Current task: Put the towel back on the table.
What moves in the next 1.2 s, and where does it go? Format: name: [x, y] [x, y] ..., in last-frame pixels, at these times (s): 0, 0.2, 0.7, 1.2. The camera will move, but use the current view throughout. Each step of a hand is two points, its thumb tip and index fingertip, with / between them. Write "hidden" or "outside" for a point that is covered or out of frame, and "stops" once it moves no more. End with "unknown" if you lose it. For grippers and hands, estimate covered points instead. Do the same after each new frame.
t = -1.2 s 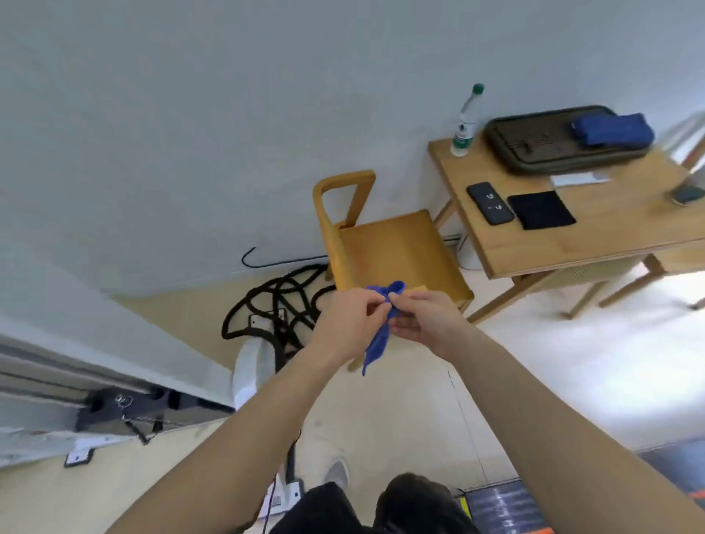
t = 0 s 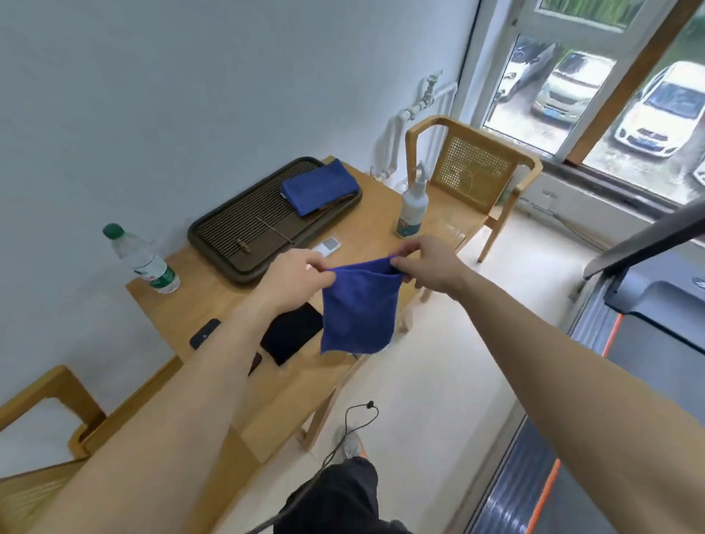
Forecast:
small blue towel with hanging loop: [359, 308] [325, 219] [338, 279] [334, 275]
left hand: [331, 277]/[334, 281] [303, 210]/[305, 213] [348, 311]/[346, 313] [313, 279]/[301, 273]
right hand: [397, 261]/[392, 264] [362, 188]/[360, 191] [382, 285]/[382, 284] [345, 253]/[348, 248]

